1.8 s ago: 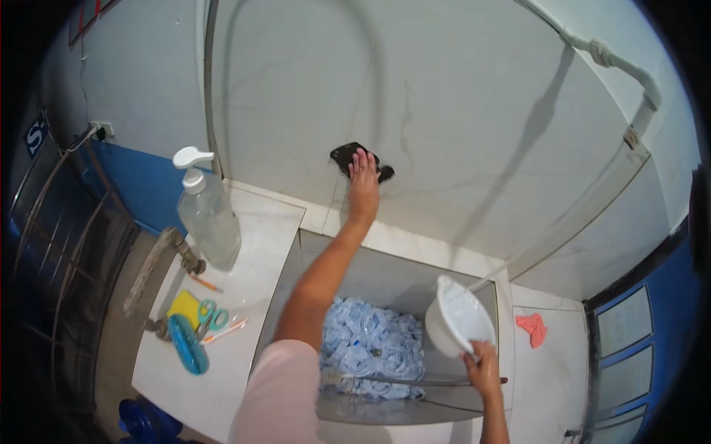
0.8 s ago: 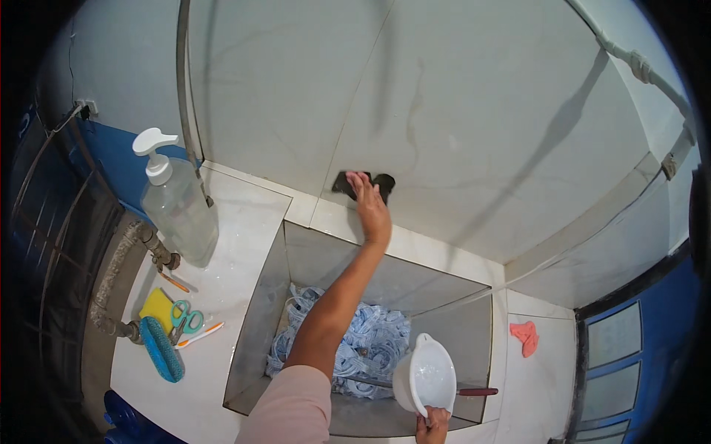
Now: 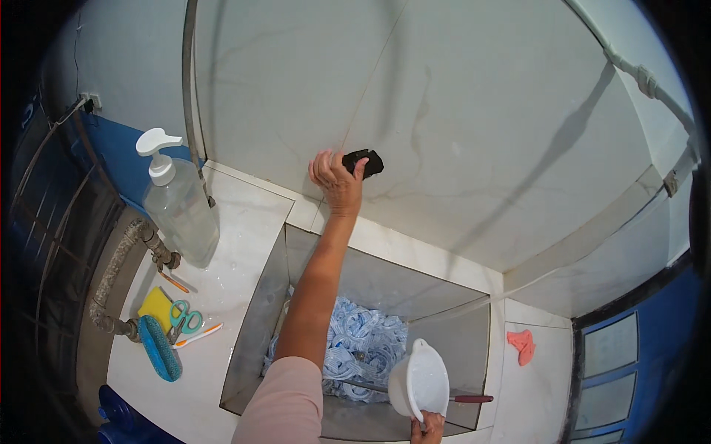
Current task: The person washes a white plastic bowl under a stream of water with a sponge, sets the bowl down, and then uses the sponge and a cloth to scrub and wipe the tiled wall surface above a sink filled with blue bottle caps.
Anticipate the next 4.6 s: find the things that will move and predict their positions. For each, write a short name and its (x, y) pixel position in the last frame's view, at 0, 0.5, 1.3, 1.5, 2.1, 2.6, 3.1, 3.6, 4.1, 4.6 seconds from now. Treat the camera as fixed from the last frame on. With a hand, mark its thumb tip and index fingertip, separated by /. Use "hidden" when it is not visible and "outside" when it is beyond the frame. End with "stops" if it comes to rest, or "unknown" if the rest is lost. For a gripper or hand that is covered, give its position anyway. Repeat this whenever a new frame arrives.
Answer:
black scouring pad: (359, 164) (345, 162) (369, 185) (334, 158) (377, 179) (330, 160) (385, 185) (350, 112) (343, 155) (355, 131)
left hand: (362, 159)/(340, 146) (361, 163)/(349, 167) (363, 175)/(358, 180) (330, 150)/(328, 156) (372, 173)/(367, 177) (358, 168)/(359, 170) (379, 181)/(377, 183) (355, 122)/(352, 128) (347, 141)/(341, 145) (356, 125)/(348, 129)

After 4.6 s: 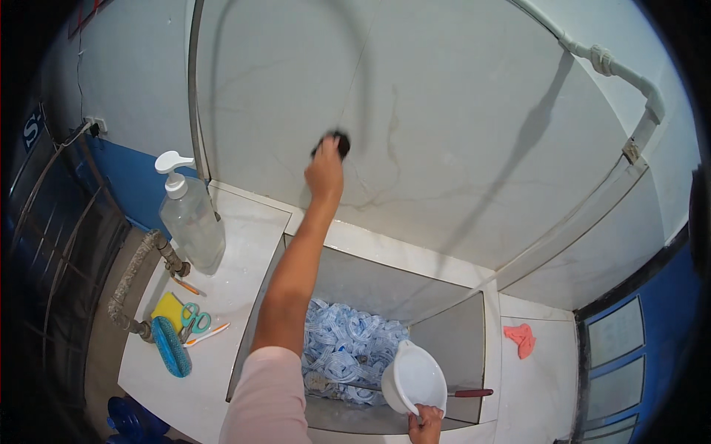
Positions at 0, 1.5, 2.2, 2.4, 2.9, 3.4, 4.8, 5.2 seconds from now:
white plastic bowl: (416, 380) (413, 380) (461, 301) (455, 324) (455, 156) (482, 291) (421, 326) (451, 311)
black scouring pad: (334, 145) (330, 149) (336, 280) (327, 318) (308, 352) (300, 360) (294, 364) (283, 365)
left hand: (334, 140)/(328, 144) (336, 135)/(327, 139) (329, 266)/(324, 275) (321, 306)/(316, 312) (303, 341)/(298, 345) (298, 349)/(292, 353) (293, 352)/(289, 363) (282, 352)/(278, 364)
right hand: (414, 418)/(417, 408) (412, 418)/(415, 408) (464, 354)/(461, 343) (470, 356)/(469, 336) (498, 198)/(490, 155) (486, 329)/(489, 311) (431, 350)/(430, 337) (466, 330)/(474, 303)

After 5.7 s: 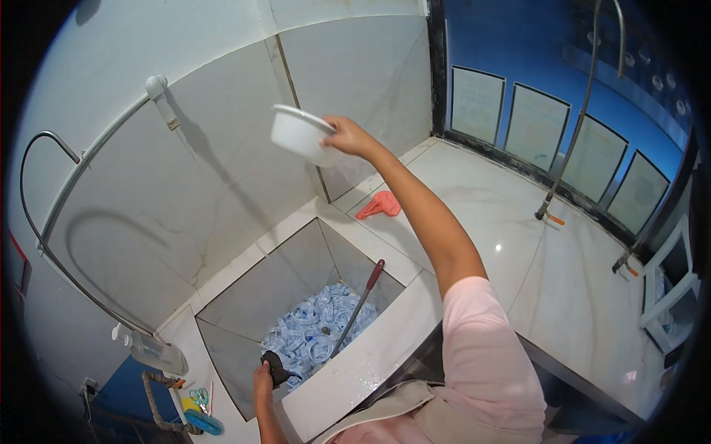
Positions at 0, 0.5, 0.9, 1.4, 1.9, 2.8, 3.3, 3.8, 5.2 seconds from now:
white plastic bowl: (304, 134) (480, 218) (499, 225) stops
black scouring pad: (277, 369) (287, 344) (352, 261) (379, 183) (377, 168) (352, 172) (375, 156) (345, 173) (328, 154)
left hand: (262, 362)/(271, 368) (278, 344)/(284, 341) (343, 267)/(342, 260) (361, 232)/(354, 228) (365, 247)/(350, 232) (366, 248)/(351, 234) (367, 247)/(352, 233) (366, 252)/(353, 237) (367, 255)/(355, 239)
right hand: (319, 145)/(315, 133) (481, 242)/(474, 232) (413, 261)/(410, 255) (386, 184)/(381, 188) (359, 172)/(363, 172) (349, 174)/(353, 170) (365, 164)/(369, 160) (345, 178)/(348, 171) (330, 162)/(338, 148)

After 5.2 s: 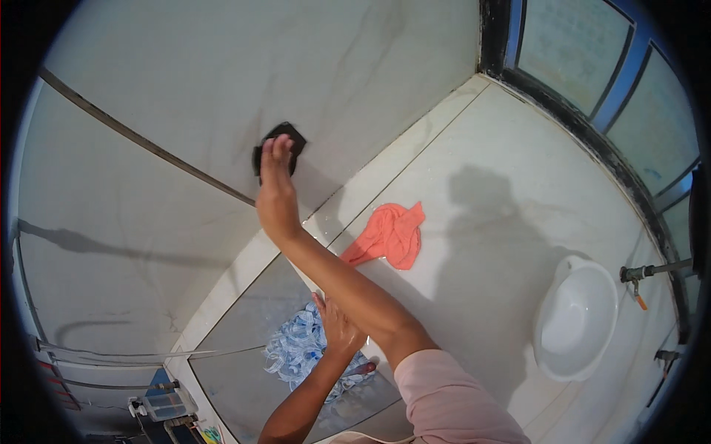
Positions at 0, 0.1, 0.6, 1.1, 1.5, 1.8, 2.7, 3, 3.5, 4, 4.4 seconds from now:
black scouring pad: (279, 151) (304, 133) (293, 137) (345, 111) (318, 153) (287, 166) (286, 161) (277, 163) (321, 122) (282, 177) (255, 159)
right hand: (288, 164)/(297, 135) (307, 151)/(320, 122) (281, 163)/(281, 131) (279, 176)/(268, 149) (315, 163)/(316, 131) (286, 173)/(281, 144) (291, 168)/(285, 140) (288, 168)/(283, 135) (312, 147)/(322, 120) (283, 181)/(283, 152) (259, 178)/(258, 147)

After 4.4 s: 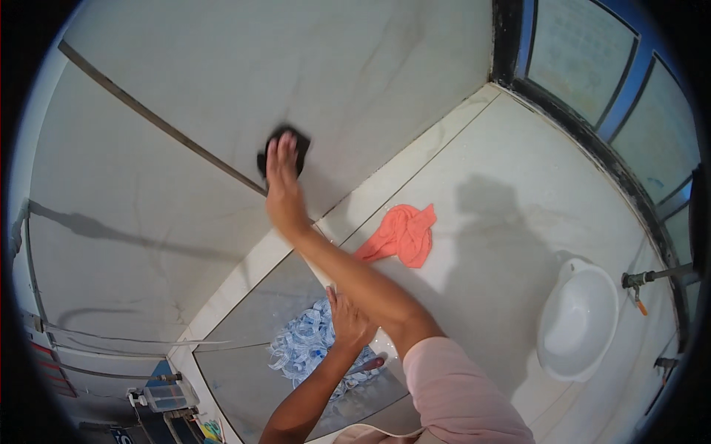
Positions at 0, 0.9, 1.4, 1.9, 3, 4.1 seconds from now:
black scouring pad: (283, 152) (405, 146) (452, 77) (436, 69) (496, 69) (465, 71)
left hand: (381, 303)/(364, 277) (386, 297)/(368, 271) (380, 301)/(361, 275) (373, 302)/(355, 277) (377, 308)/(359, 282) (368, 309)/(349, 284)
right hand: (286, 171)/(287, 141) (376, 149)/(398, 127) (419, 99)/(435, 85) (413, 90)/(429, 70) (458, 80)/(472, 65) (453, 76)/(466, 67)

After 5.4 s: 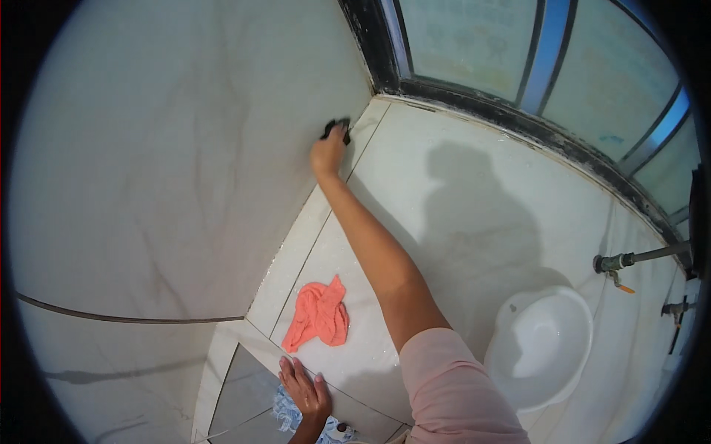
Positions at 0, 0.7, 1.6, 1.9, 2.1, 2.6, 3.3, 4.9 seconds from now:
white plastic bowl: (540, 347) (540, 347) (540, 347) (474, 378) (277, 432) outside outside outside
black scouring pad: (337, 131) (238, 174) (380, 181) (620, 276) (486, 331) (394, 349) stops
right hand: (310, 142)/(323, 124) (238, 183)/(240, 153) (393, 229)/(368, 196) (616, 297)/(614, 264) (496, 345)/(481, 324) (206, 431)/(209, 429) outside/(197, 438) (450, 399)/(457, 383)

